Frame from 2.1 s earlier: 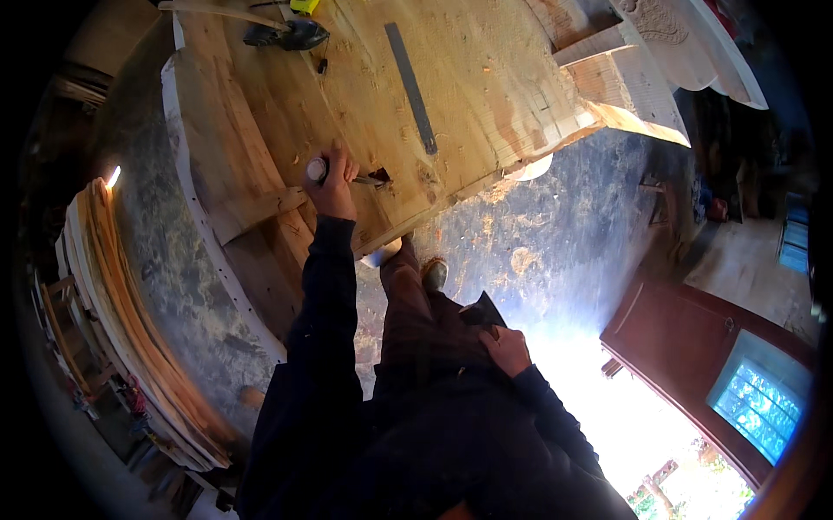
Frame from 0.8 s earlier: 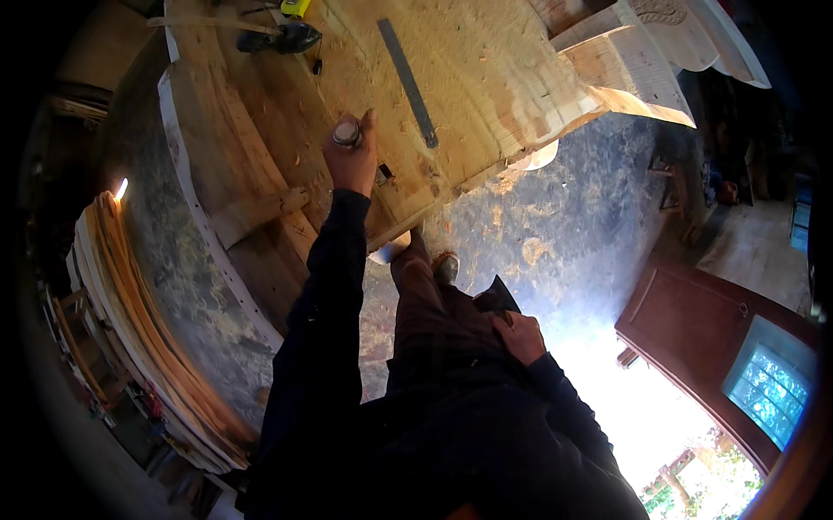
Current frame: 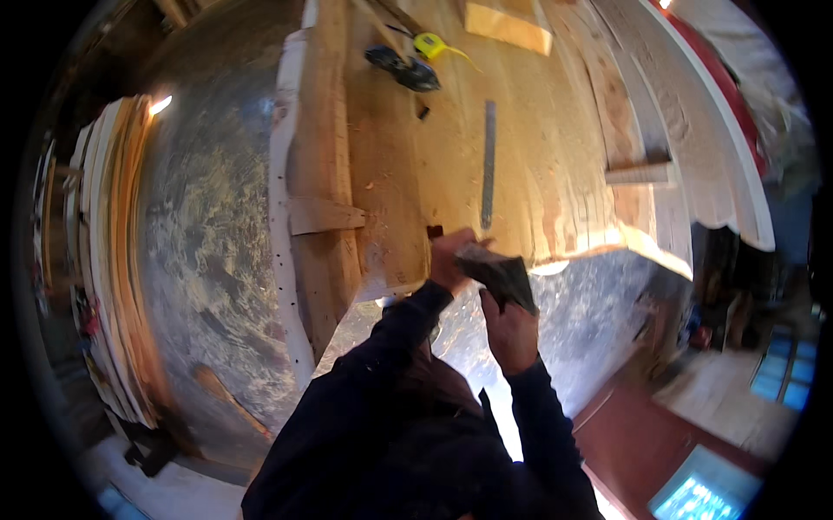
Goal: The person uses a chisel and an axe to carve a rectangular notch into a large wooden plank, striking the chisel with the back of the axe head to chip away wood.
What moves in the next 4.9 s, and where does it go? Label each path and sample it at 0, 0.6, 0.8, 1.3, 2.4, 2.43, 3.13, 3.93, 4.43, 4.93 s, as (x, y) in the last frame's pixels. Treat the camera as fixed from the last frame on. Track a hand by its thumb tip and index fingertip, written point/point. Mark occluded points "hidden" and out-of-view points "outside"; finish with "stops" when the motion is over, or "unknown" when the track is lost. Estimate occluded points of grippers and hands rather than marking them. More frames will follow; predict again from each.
wood chisel: (458, 250) (467, 253) (479, 241) (477, 246) (479, 260) (479, 260) (480, 260) (458, 268) (469, 256) (456, 262)
axe with wooden handle: (501, 282) (540, 316) (558, 323) (554, 332) (561, 339) (561, 339) (560, 342) (552, 341) (549, 316) (528, 319)
left hand: (495, 246)/(472, 255) (502, 246)/(480, 253) (525, 238)/(503, 244) (520, 237)/(500, 247) (524, 252)/(505, 260) (525, 252)/(506, 261) (524, 255)/(504, 265) (500, 263)/(478, 274) (506, 241)/(484, 257) (504, 263)/(483, 274)
right hand: (485, 296)/(487, 291) (521, 314)/(511, 326) (538, 323)/(523, 340) (536, 328)/(524, 342) (543, 337)/(531, 350) (543, 337)/(531, 350) (540, 340)/(531, 350) (534, 342)/(526, 351) (529, 315)/(522, 324) (507, 323)/(509, 330)

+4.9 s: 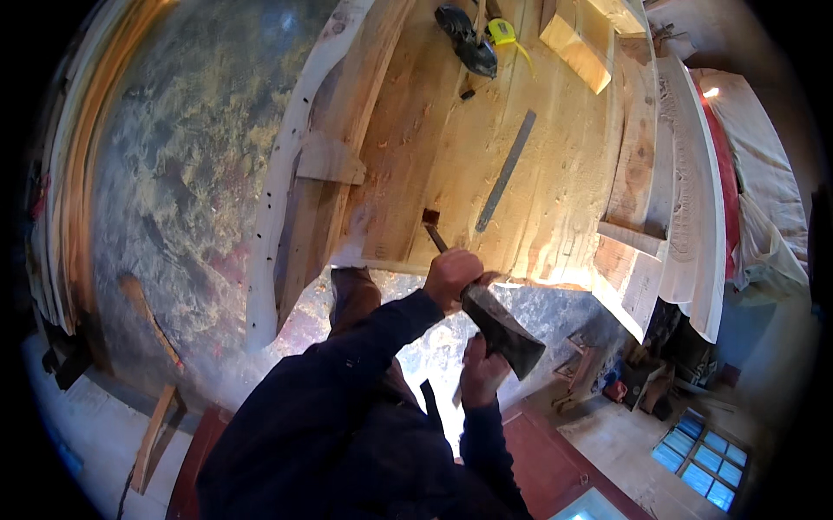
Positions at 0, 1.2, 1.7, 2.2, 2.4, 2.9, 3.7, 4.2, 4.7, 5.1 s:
wood chisel: (446, 257) (455, 258) (453, 255) (467, 241) (460, 244) (405, 186) (464, 251) (449, 245) (452, 248) (461, 252)
axe with wooden handle: (497, 335) (527, 373) (515, 333) (565, 347) (508, 301) (468, 370) (512, 378) (496, 309) (505, 321) (493, 316)
left hand: (494, 275)/(471, 280) (497, 262)/(472, 268) (493, 257)/(468, 262) (502, 249)/(481, 248) (505, 257)/(482, 254) (425, 163)/(421, 182) (497, 244)/(470, 251) (490, 254)/(462, 257) (489, 255)/(468, 255) (495, 243)/(472, 243)
right hand: (477, 334)/(475, 340) (504, 363)/(495, 361) (495, 325)/(483, 332) (549, 330)/(525, 339) (490, 298)/(492, 307) (456, 372)/(449, 381) (492, 367)/(482, 374) (477, 310)/(481, 304) (480, 318)/(481, 316) (475, 325)/(475, 322)

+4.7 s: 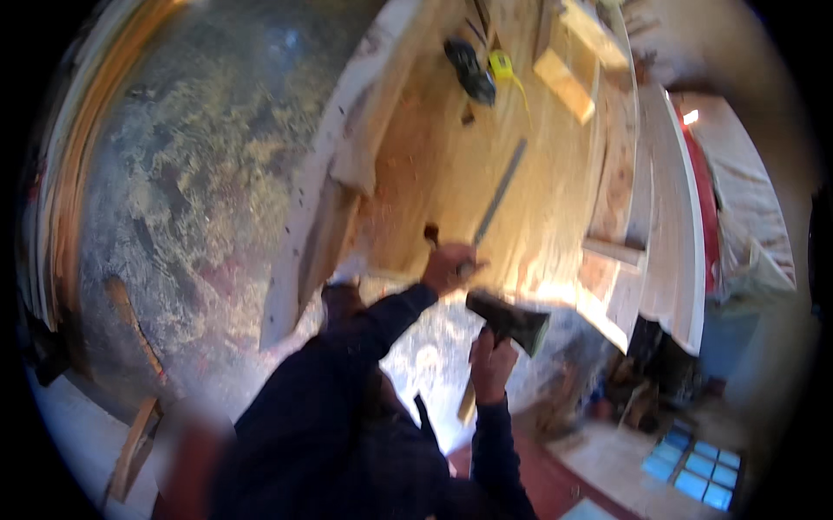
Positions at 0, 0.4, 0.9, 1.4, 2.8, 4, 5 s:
wood chisel: (452, 260) (460, 263) (443, 287) (455, 267) (447, 266) (445, 227) (428, 230)
axe with wooden handle: (502, 326) (491, 322) (473, 382) (457, 376) (498, 352) (441, 392) (429, 386)
left hand: (486, 266)/(466, 267) (492, 255)/(470, 255) (471, 330)/(459, 324) (488, 300)/(470, 291) (474, 285)/(466, 281) (468, 222)/(450, 230) (454, 221)/(440, 231)
right hand: (479, 324)/(480, 322) (474, 330)/(473, 328) (463, 381)/(454, 392) (446, 380)/(441, 391) (486, 352)/(475, 363) (432, 398)/(425, 411) (422, 393)/(418, 404)

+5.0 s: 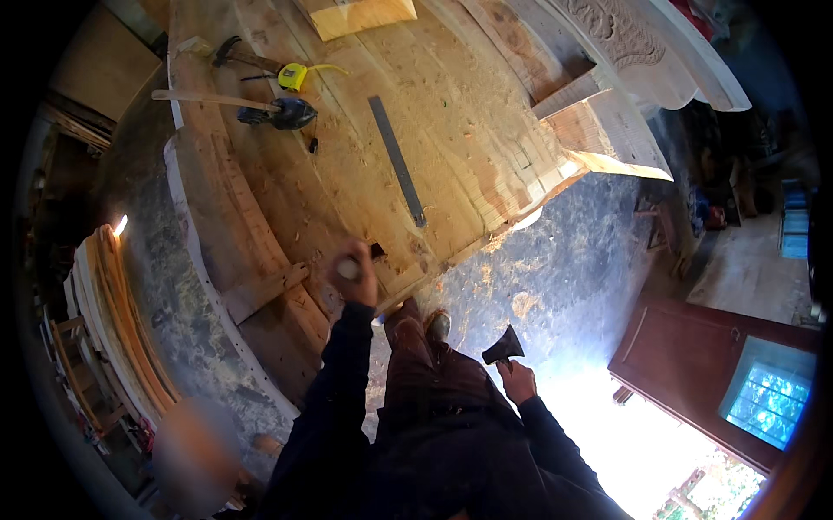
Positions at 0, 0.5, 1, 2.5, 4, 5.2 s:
wood chisel: (349, 268) (339, 217) (320, 258) (358, 266) (403, 265) (396, 263)
axe with wooden handle: (504, 351) (504, 348) (501, 352) (507, 346) (504, 278) (509, 314)
left hand: (361, 241)/(360, 257) (354, 195)/(353, 212) (308, 224)/(314, 251) (366, 241)/(374, 258) (420, 246)/(414, 257) (421, 237)/(406, 256)
right hand: (499, 364)/(507, 372) (497, 364)/(506, 368) (497, 364)/(507, 373) (501, 362)/(513, 366) (488, 294)/(493, 303) (496, 327)/(497, 338)

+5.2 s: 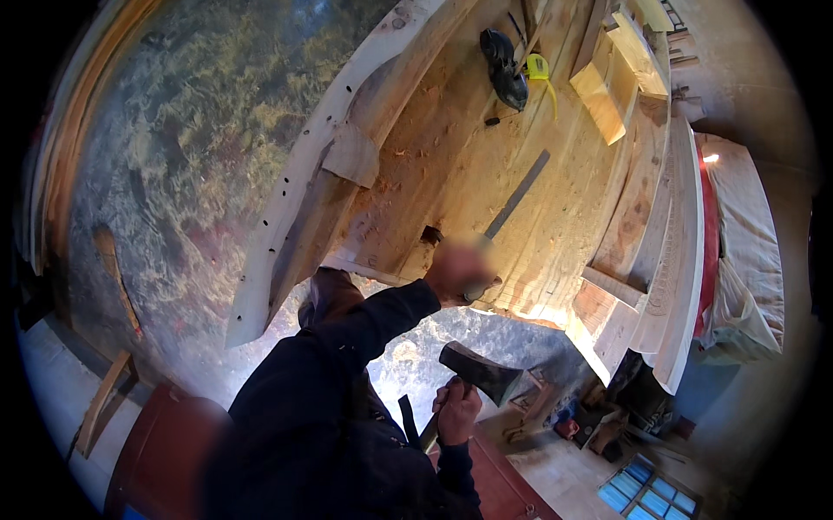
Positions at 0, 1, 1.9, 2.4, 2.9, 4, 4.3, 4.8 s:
wood chisel: (461, 273) (466, 251) (464, 259) (491, 203) (427, 194) (450, 278) (452, 267) (464, 268)
axe with wooden handle: (475, 377) (533, 297) (512, 313) (455, 393) (429, 388) (465, 372) (481, 319) (546, 386)
left hand: (502, 280)/(475, 278) (504, 254)/(479, 256) (499, 272)/(476, 271) (513, 204)/(490, 214) (458, 189)/(443, 206) (474, 275)/(460, 272) (482, 276)/(465, 274) (486, 262)/(470, 261)
right hand: (458, 378)/(448, 385) (511, 301)/(507, 308) (495, 322)/(488, 333) (445, 398)/(436, 409) (418, 396)/(412, 406) (451, 375)/(442, 383) (464, 324)/(469, 319) (514, 346)/(498, 342)

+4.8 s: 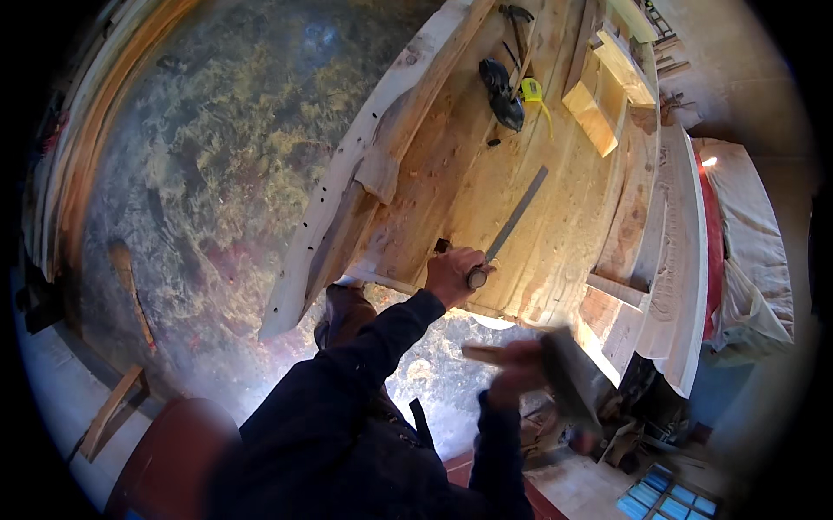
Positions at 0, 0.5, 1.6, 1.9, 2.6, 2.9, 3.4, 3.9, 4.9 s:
wood chisel: (471, 273) (465, 270) (455, 242) (434, 206) (470, 278) (472, 275) (465, 268) (462, 271) (471, 281)
axe with wooden handle: (553, 372) (496, 318) (435, 404) (432, 395) (443, 389) (469, 379) (508, 319) (511, 320) (460, 381)
left hand: (491, 266)/(476, 266) (492, 272)/(474, 272) (491, 216)/(475, 224) (461, 196)/(447, 204) (502, 276)/(480, 277) (503, 270)/(483, 274) (502, 274)/(480, 274) (498, 279)/(478, 274) (502, 287)/(493, 282)
right hand: (520, 334)/(505, 335) (477, 332)/(480, 337) (426, 407)/(419, 417) (422, 401)/(416, 412) (432, 399)/(430, 411) (454, 383)/(449, 395) (490, 321)/(488, 336) (488, 325)/(491, 329) (447, 386)/(443, 398)

